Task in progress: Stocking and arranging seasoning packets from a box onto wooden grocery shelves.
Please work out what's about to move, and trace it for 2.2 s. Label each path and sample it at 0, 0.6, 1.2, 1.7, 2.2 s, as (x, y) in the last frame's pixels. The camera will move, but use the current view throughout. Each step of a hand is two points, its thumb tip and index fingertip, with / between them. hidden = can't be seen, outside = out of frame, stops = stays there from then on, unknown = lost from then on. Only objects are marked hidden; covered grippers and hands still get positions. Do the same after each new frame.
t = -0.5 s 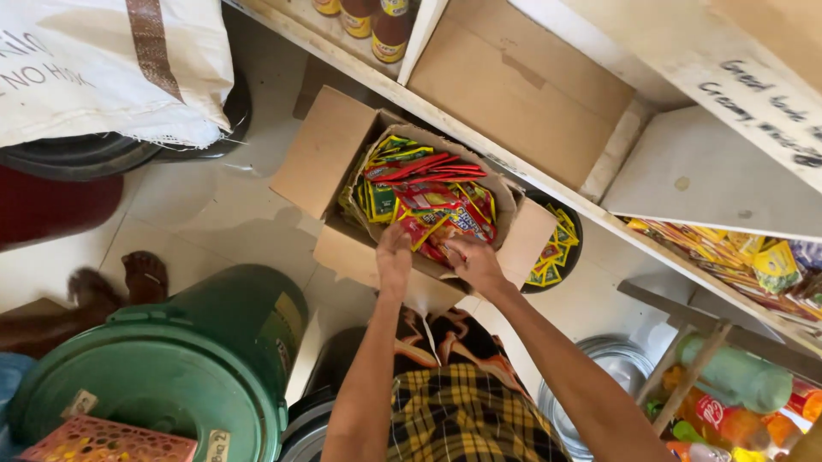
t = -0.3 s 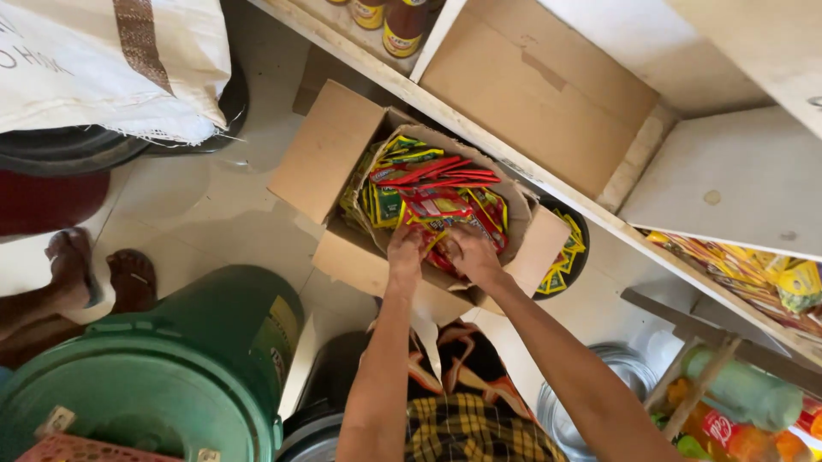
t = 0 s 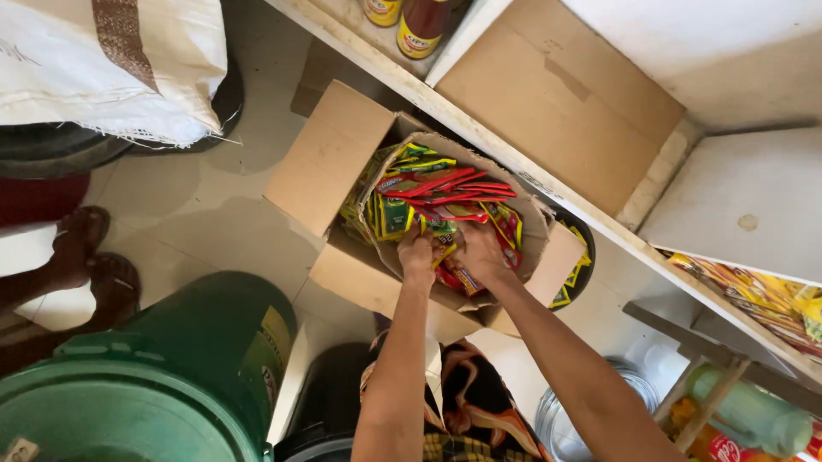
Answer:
green and yellow seasoning packet: (442, 234) (442, 231) (449, 241) (465, 262) (491, 287)
left hand: (429, 230)/(424, 221) (420, 222)/(426, 225) (438, 241)/(433, 232) (468, 284)/(453, 246) (487, 300)/(480, 273)
right hand: (458, 241)/(453, 215) (461, 244)/(450, 215) (459, 245)/(464, 233) (480, 267)/(488, 262) (509, 298)/(515, 288)

